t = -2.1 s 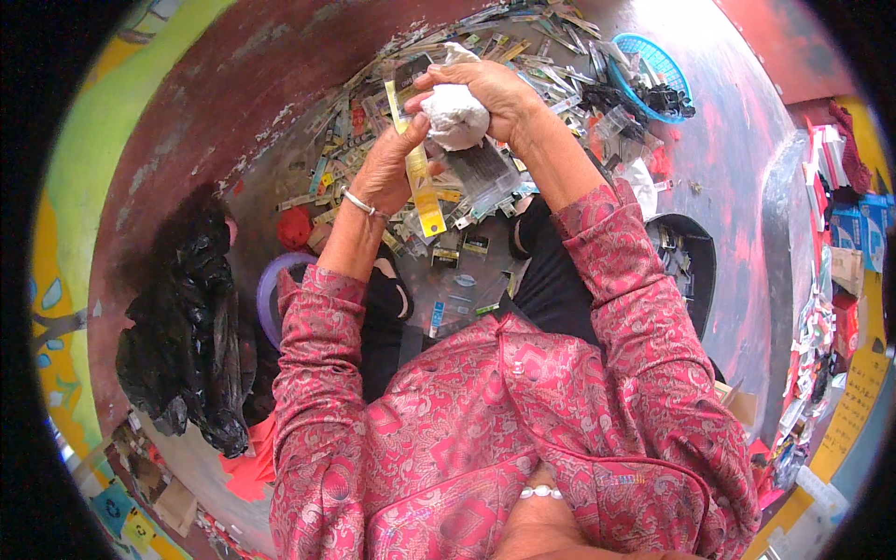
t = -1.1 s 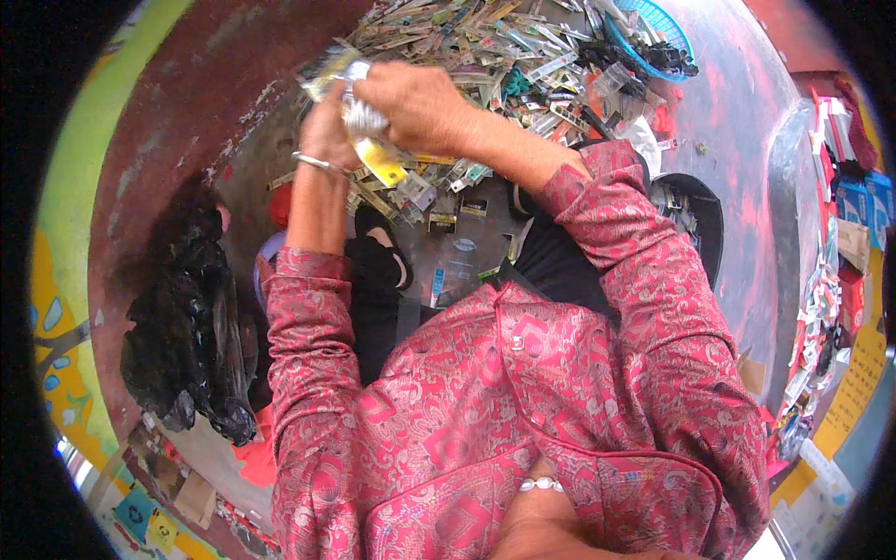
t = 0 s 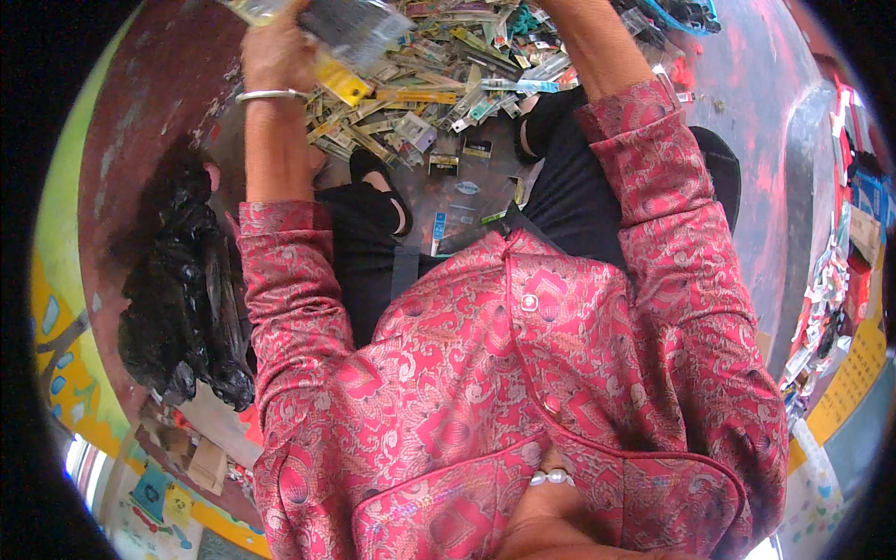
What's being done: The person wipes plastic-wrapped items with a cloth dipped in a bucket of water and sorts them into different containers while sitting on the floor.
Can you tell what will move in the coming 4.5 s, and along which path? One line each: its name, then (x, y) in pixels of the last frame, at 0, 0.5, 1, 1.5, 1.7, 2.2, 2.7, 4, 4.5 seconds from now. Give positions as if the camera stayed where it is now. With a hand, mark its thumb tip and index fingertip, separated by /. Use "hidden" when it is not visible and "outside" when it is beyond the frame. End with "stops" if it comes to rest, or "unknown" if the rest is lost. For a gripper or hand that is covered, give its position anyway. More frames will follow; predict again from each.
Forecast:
crumpled white wiping cloth: (437, 18) (444, 23) (413, 6) outside outside outside (753, 194) (644, 160) (714, 123)
clear pack of black pen refills: (343, 21) (347, 25) outside outside (431, 25) outside (749, 166) hidden hidden
narrow yellow refill packet: (325, 67) (331, 74) (365, 19) (382, 71) (398, 72) (377, 94) (354, 67) (367, 122) (322, 105)
left hand: (286, 1)/outside outside outside (411, 7)/outside (430, 21)/(443, 4) (397, 9)/outside (387, 32)/(393, 19) (380, 85)/(385, 82) (297, 88)/(317, 80)
right hand: outside outside outside outside outside outside (765, 180)/(759, 172) (649, 169)/(657, 157) (714, 105)/(710, 108)

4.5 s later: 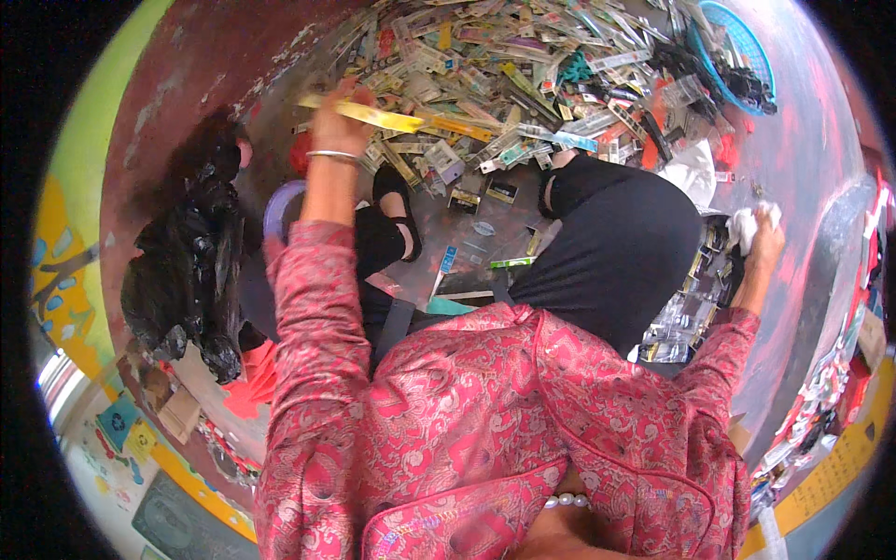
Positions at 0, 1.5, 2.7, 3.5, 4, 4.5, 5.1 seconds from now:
crumpled white wiping cloth: (752, 224) hidden hidden (344, 63) (415, 90) outside outside
narrow yellow refill packet: (361, 113) (435, 113) (435, 113) (435, 113) hidden hidden hidden
clear pack of black pen refills: hidden hidden hidden (302, 31) (345, 51) (386, 33) (410, 62)
left hand: (340, 90)/(363, 86) (472, 209)/(457, 209) (405, 43)/(421, 31) (299, 26)/outside (323, 13)/(370, 12) (388, 68)/(408, 17) (386, 120)/(426, 29)
right hand: (757, 205)/(753, 206) (570, 120)/(569, 121) outside (370, 60)/(344, 34) (380, 91)/(395, 87) outside outside

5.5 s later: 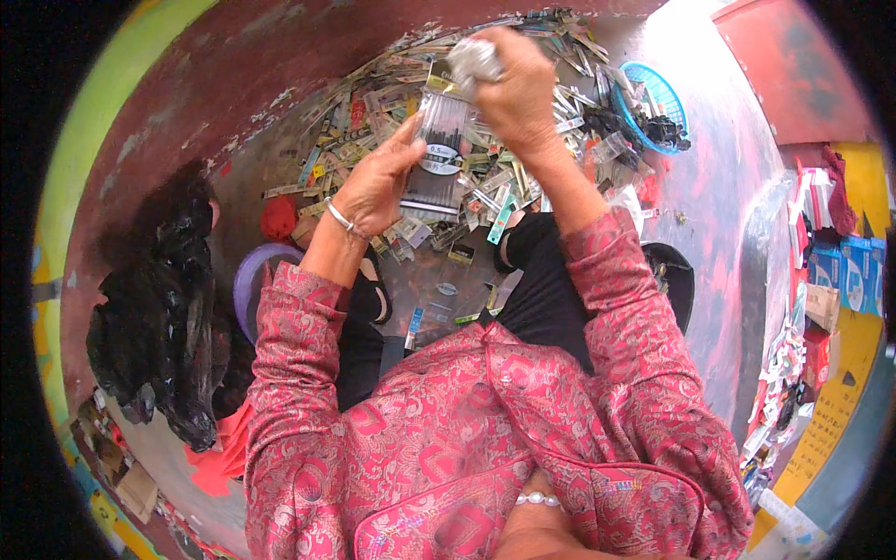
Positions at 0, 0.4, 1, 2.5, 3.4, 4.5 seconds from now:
crumpled white wiping cloth: (473, 62) (388, 194) (428, 115) (386, 136) (494, 71) (475, 89)
clear pack of black pen refills: (441, 143) (386, 119) (431, 174) (376, 132) (411, 162) (411, 154)
left hand: (430, 139)/(444, 117) (384, 117)/(422, 115) (413, 138)/(444, 139) (354, 101)/(403, 88) (385, 108)/(431, 100) (380, 103)/(425, 97)
right hand: (470, 60)/(474, 41) (401, 189)/(380, 177) (445, 111)/(429, 92) (394, 148)/(378, 120) (488, 79)/(491, 63) (461, 85)/(472, 83)

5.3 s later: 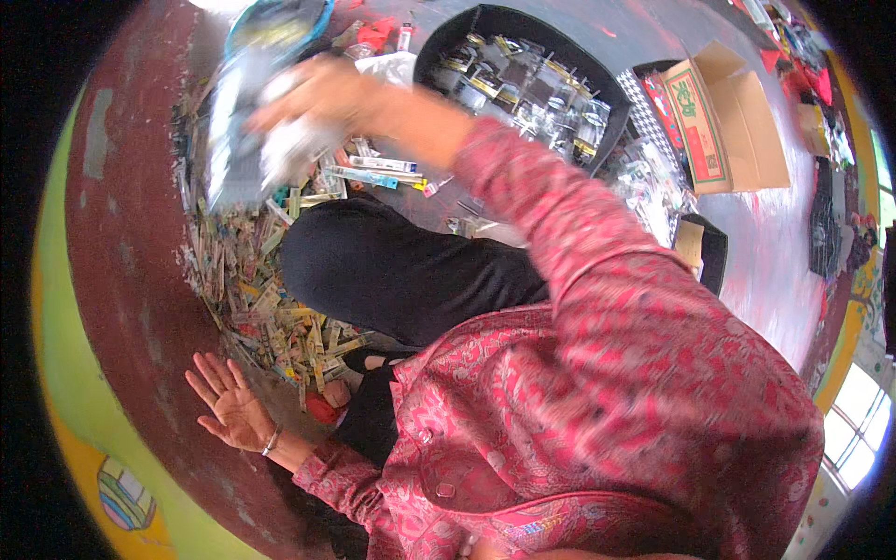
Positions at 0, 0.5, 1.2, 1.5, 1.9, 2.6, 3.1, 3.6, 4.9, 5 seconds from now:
crumpled white wiping cloth: (297, 137) (523, 142) (592, 162) (675, 136) (694, 147) (638, 127) (677, 118) (553, 115) (518, 133) (506, 109)
clear pack of black pen refills: (249, 112) (492, 120) (516, 136) (516, 136) (516, 136) (516, 136) (516, 136) (516, 136) hidden hidden
loose white rag: hidden (518, 173) (555, 179) (624, 111) (688, 115) (650, 94) (657, 86) stops
left hand: (199, 420)/(191, 367) (245, 368)/(250, 336) (271, 333)/(280, 311) (277, 330)/(285, 309) (282, 326)/(289, 310) (294, 361)/(300, 346) (286, 361)/(291, 346) (297, 365)/(303, 351) (308, 357)/(313, 350) (308, 359)/(313, 351)
right hand: (259, 132)/(264, 127) (508, 124)/(515, 136) (572, 165)/(569, 165) (665, 119)/(655, 113) (696, 134)/(697, 136) (641, 119)/(647, 129) (677, 106)/(670, 105) (575, 79)/(553, 92) (508, 120)/(520, 114) (502, 100)/(499, 84)

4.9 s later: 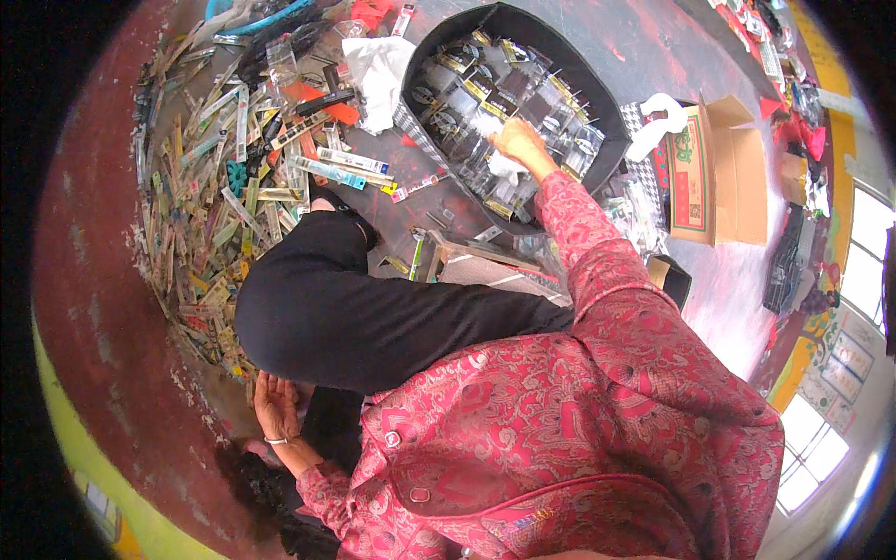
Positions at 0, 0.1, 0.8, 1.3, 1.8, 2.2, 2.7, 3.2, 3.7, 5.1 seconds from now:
crumpled white wiping cloth: (498, 148) (491, 122) (485, 95) (479, 69) (294, 232) (193, 409) (214, 238) hidden hidden hidden
narrow dark refill packet: hidden hidden hidden hidden hidden hidden hidden (239, 250) (263, 301) (263, 301)
left hand: (261, 375)/(265, 367) (261, 377)/(266, 367) (269, 369)/(273, 356) (229, 391)/(235, 372) (186, 408)/(189, 378) (189, 417)/(191, 398) (200, 394)/(210, 367) (217, 388)/(225, 369) (217, 387)/(225, 368) (222, 378)/(232, 362)
right hand: (492, 133)/(504, 128) (490, 112)/(489, 93) (490, 102)/(487, 84) (469, 61)/(462, 46) (97, 247)/(96, 254) (179, 418)/(176, 409) (201, 248)/(198, 245) (260, 250)/(251, 232) (254, 196)/(259, 192) (265, 166)/(270, 156)

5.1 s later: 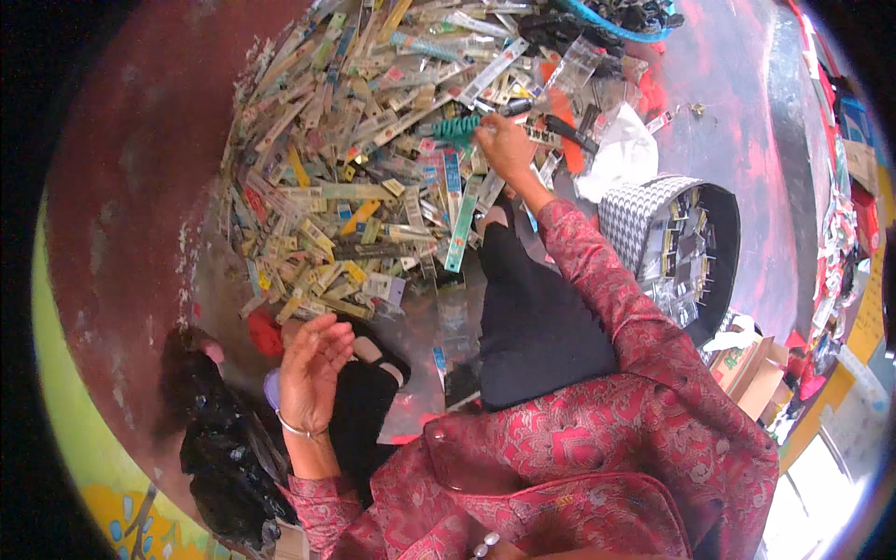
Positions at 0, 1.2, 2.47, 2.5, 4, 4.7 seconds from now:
crumpled white wiping cloth: hidden hidden (385, 262) (384, 261) (391, 155) (403, 240)
teal flower hair claw: (456, 130) (470, 161) (319, 286) (319, 285) (332, 276) (337, 251)
left hand: (311, 336)/(327, 319) (323, 332)/(336, 318) (333, 308)/(285, 268) (334, 310)/(283, 269) (308, 297)/(359, 272) (354, 282)/(326, 258)
right hand: (477, 131)/(485, 124) (493, 166)/(495, 161) (360, 259)/(358, 256) (361, 257)/(357, 252) (374, 152)/(378, 143) (374, 243)/(350, 217)

